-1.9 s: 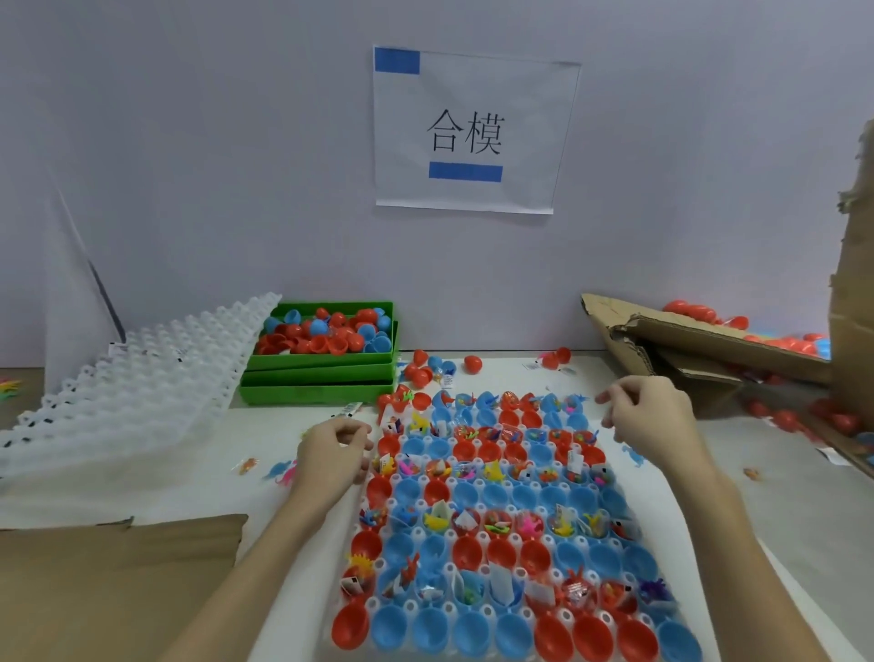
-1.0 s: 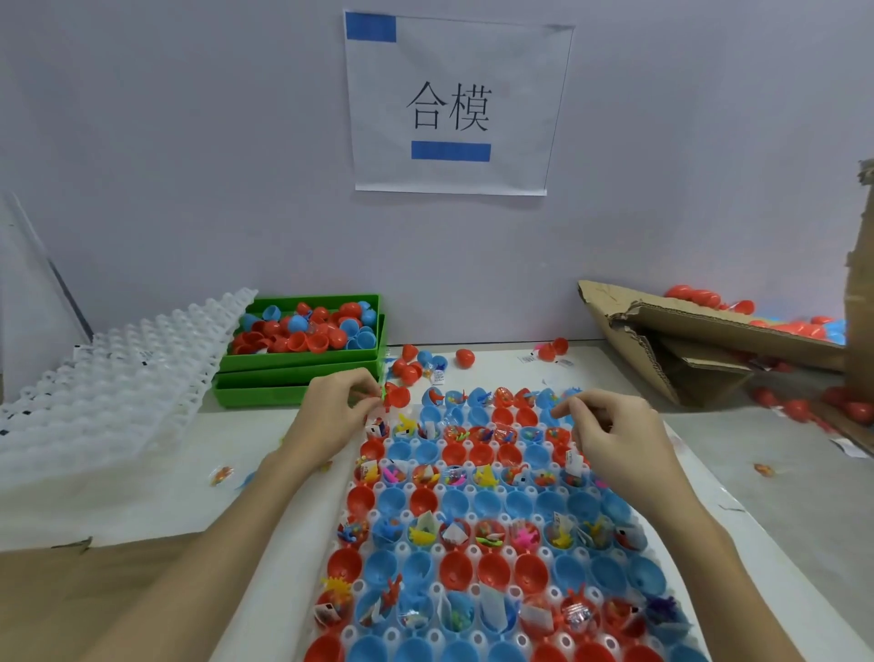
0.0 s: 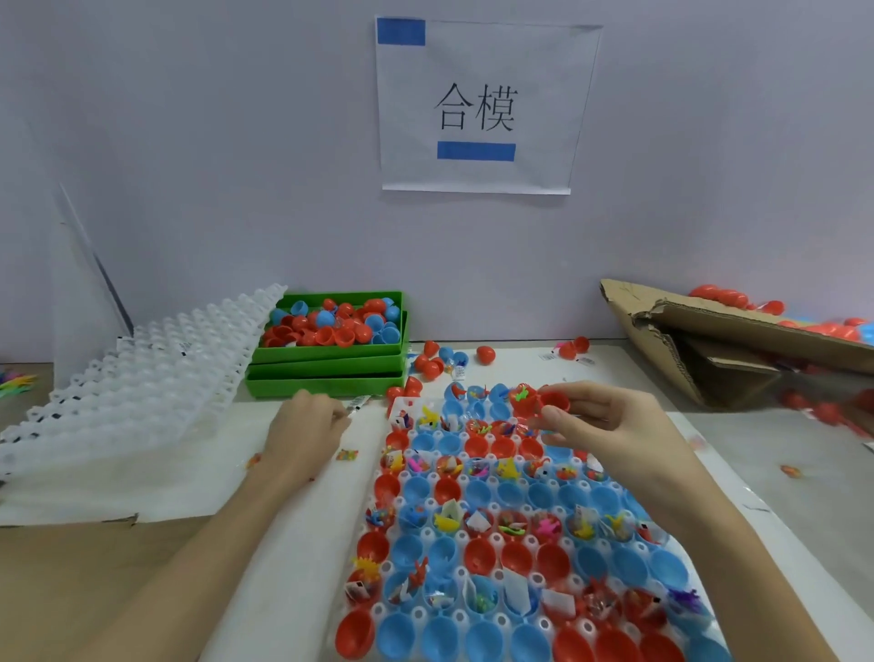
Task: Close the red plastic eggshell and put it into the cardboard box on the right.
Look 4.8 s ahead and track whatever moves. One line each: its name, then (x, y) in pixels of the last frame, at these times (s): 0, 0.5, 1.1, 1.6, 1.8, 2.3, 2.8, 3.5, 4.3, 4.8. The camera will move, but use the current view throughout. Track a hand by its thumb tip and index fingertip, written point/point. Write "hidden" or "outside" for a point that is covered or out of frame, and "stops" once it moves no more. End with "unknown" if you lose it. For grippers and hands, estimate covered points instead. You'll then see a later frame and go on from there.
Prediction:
red plastic eggshell: (538, 401) (528, 416) (511, 426) (516, 423) (522, 417) (525, 410) (523, 408) (516, 398) (497, 402) (501, 393)
small white paper slip: (343, 408) (363, 393) (476, 412) (499, 416) (506, 412) hidden hidden hidden hidden hidden
left hand: (343, 414)/(340, 420) (359, 392)/(356, 401) (479, 407)/(474, 416) (495, 399)/(485, 413) (499, 402)/(487, 415) (514, 393)/(516, 399) (507, 412)/(507, 397) (500, 402)/(507, 360) (498, 402)/(491, 380) (502, 416)/(495, 370)
right hand: (544, 411)/(542, 392) (532, 426)/(528, 405) (513, 441)/(509, 414) (515, 438)/(512, 412) (519, 432)/(516, 408) (525, 422)/(523, 396) (529, 419)/(529, 400) (527, 400)/(514, 365) (509, 408)/(503, 386) (519, 399)/(510, 378)

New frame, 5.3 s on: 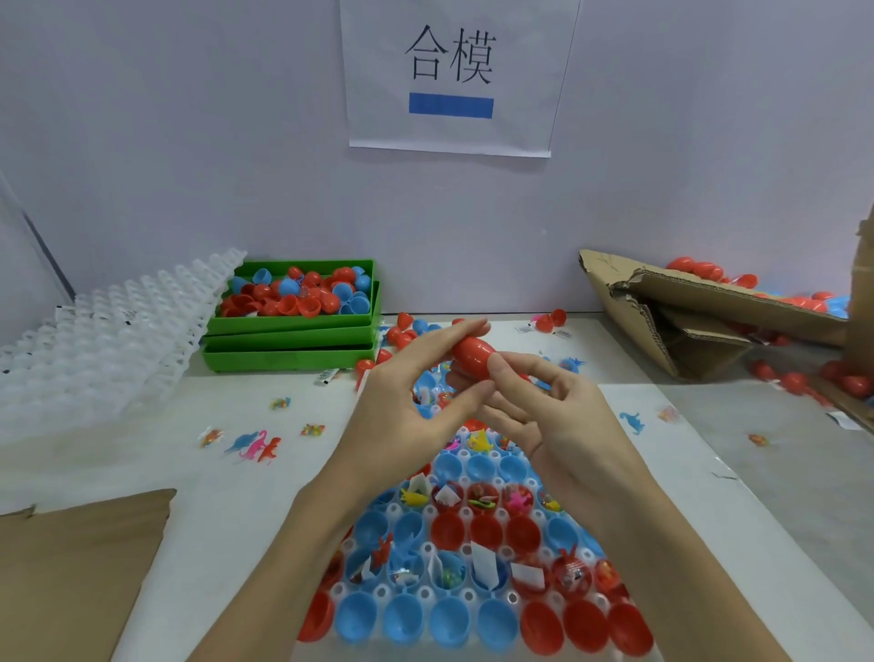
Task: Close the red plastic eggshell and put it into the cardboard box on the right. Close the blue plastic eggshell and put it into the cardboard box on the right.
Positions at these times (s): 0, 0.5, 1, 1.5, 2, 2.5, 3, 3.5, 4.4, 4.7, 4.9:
red plastic eggshell: (474, 358) (466, 355) (472, 361) (466, 361) (466, 366) (620, 232) hidden hidden hidden hidden hidden
blue plastic eggshell: hidden hidden hidden hidden hidden (425, 371) (425, 371) (428, 374) (443, 400) (456, 397) (450, 387)
left hand: (484, 381)/(480, 321) (472, 371)/(481, 330) (475, 375)/(480, 340) (478, 383)/(479, 341) (478, 390)/(478, 339) (323, 342)/(353, 360) (367, 379)/(371, 380) (430, 361)/(430, 370) (463, 418)/(450, 407) (461, 424)/(441, 381) (445, 408)/(435, 366)
right hand: (494, 360)/(479, 358) (484, 359)/(444, 351) (488, 361)/(447, 362) (478, 359)/(439, 355) (484, 362)/(444, 364) (612, 248)/(589, 233) (567, 348)/(539, 354) (539, 365)/(510, 375) (487, 400)/(483, 366) (476, 403)/(462, 387) (469, 408)/(464, 382)

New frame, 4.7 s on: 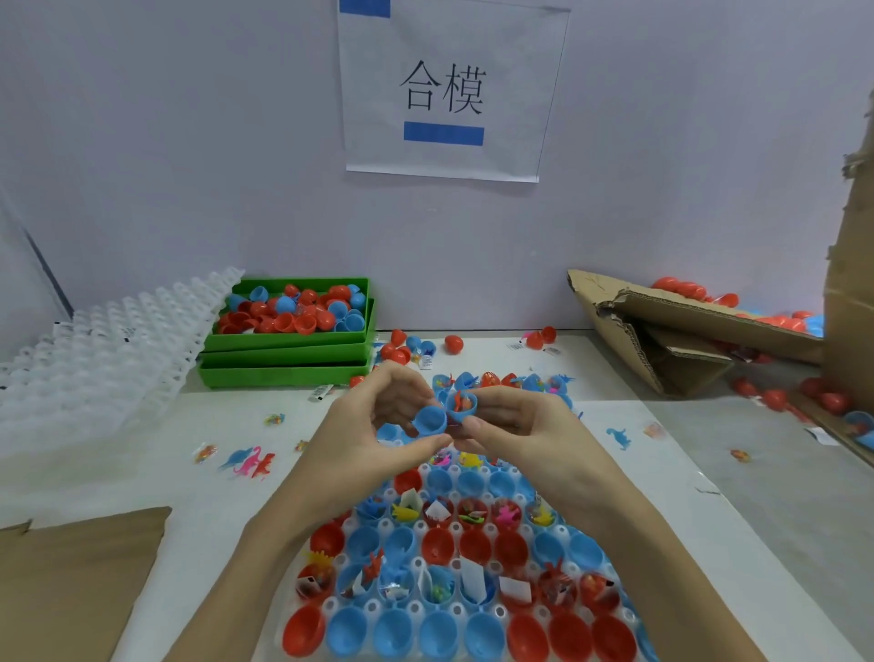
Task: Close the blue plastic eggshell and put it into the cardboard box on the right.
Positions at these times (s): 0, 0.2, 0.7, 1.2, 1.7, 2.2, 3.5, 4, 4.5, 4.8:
blue plastic eggshell: (445, 414) (440, 404) (403, 407) (303, 391) (319, 386) (393, 420) (401, 406) (416, 405) (413, 404) (408, 414)
small white paper slip: (425, 363) (425, 363) (425, 363) (425, 363) (425, 361) (424, 388) (409, 402) hidden hidden hidden
left hand: (450, 441)/(432, 398) (435, 425)/(425, 385) (426, 417)/(401, 391) (326, 384)/(304, 377) (340, 387)/(321, 380) (414, 439)/(402, 408) (406, 395)/(403, 389) (419, 426)/(410, 379) (418, 425)/(407, 382) (418, 432)/(400, 393)
right hand: (465, 420)/(452, 404) (458, 425)/(454, 399) (459, 431)/(447, 397) (436, 353)/(440, 351) (432, 356)/(439, 358) (424, 393)/(433, 388) (434, 415)/(418, 398) (440, 417)/(430, 393) (437, 417)/(420, 386) (428, 423)/(415, 394)

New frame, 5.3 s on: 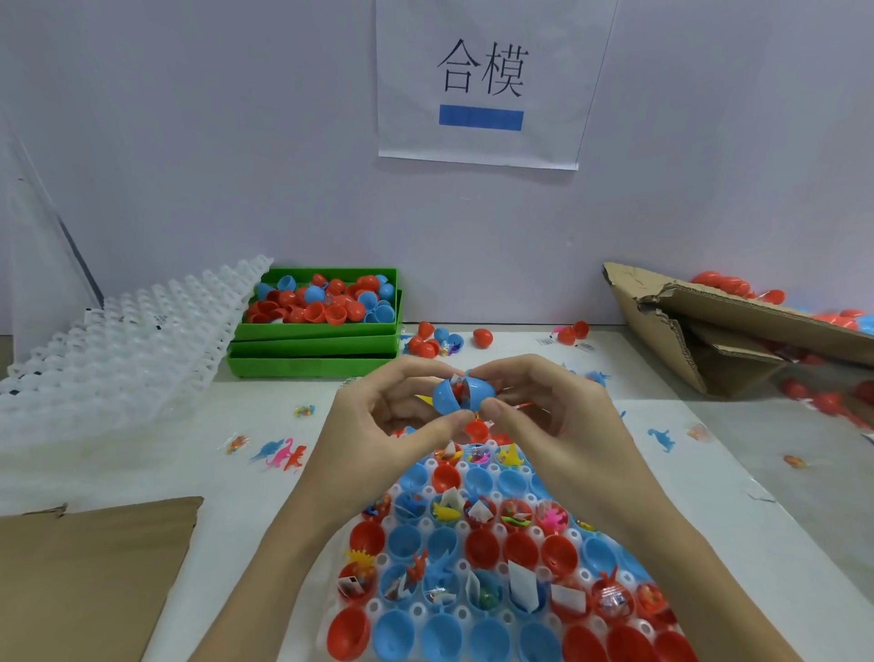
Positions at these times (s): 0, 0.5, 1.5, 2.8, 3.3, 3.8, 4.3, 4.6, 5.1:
blue plastic eggshell: (463, 396) (464, 402) (467, 401) (473, 393) (468, 390) (475, 387) (485, 389) (481, 401) (583, 290)
left hand: (468, 418)/(458, 374) (464, 416)/(462, 388) (473, 429)/(456, 387) (484, 414)/(466, 378) (494, 399)/(480, 370) (486, 388)/(483, 368) (460, 379)/(471, 383) (467, 392)/(474, 405) (405, 356)/(436, 387)
right hand: (485, 407)/(475, 379) (484, 408)/(473, 385) (484, 408)/(471, 381) (465, 418)/(465, 358) (487, 392)/(432, 378) (490, 384)/(436, 374) (463, 408)/(479, 358) (461, 419)/(475, 380) (582, 279)/(567, 289)

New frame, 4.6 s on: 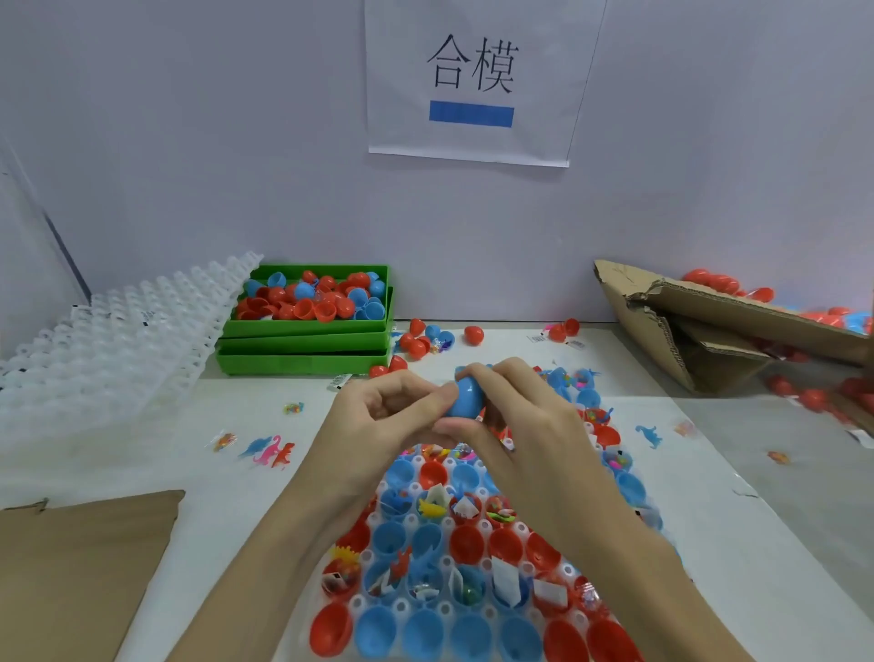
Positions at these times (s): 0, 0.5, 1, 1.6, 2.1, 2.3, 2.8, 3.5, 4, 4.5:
blue plastic eggshell: (464, 397) (569, 287) (718, 280) hidden hidden hidden hidden hidden hidden hidden
blue plastic eggshell: hidden (466, 379) (466, 379) (461, 380) (387, 391) (386, 407) (289, 389) (298, 388) (382, 397) (408, 413)
small white paper slip: (339, 382) (339, 382) (339, 382) (339, 382) (339, 382) (339, 382) (339, 382) (344, 351) (410, 379) hidden
left hand: (452, 388)/(459, 401) (391, 352)/(422, 383) (373, 356)/(403, 391) (359, 359)/(392, 391) (415, 374)/(405, 368) (389, 379)/(390, 380) (286, 378)/(294, 373) (301, 377)/(318, 373) (394, 375)/(405, 369) (431, 389)/(430, 382)
right hand: (445, 416)/(461, 376) (569, 276)/(555, 286) (527, 355)/(518, 356) (469, 366)/(464, 365) (420, 372)/(413, 372) (395, 375)/(392, 385) (352, 366)/(355, 382) (350, 344)/(348, 348) (422, 379)/(415, 381) (443, 397)/(435, 385)

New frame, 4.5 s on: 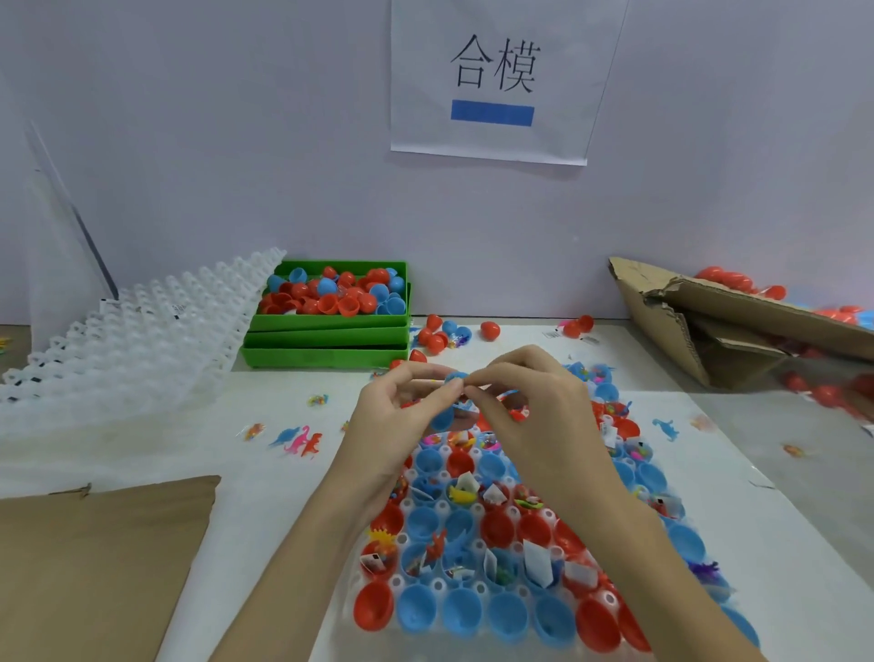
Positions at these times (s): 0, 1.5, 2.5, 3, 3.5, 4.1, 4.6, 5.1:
blue plastic eggshell: (449, 401) (461, 389) (473, 365) (462, 372) (477, 360) (474, 359) (495, 369) (492, 371)
left hand: (461, 380)/(458, 375) (454, 385)/(459, 379) (463, 379)/(463, 341) (442, 370)/(456, 353) (463, 373)/(467, 332) (470, 372)/(461, 336) (498, 381)/(488, 351) (507, 378)/(483, 361)
right hand: (473, 388)/(465, 377) (476, 396)/(466, 362) (485, 372)/(474, 343) (468, 383)/(466, 353) (483, 366)/(484, 339) (464, 391)/(475, 330) (494, 394)/(493, 340) (483, 388)/(486, 337)

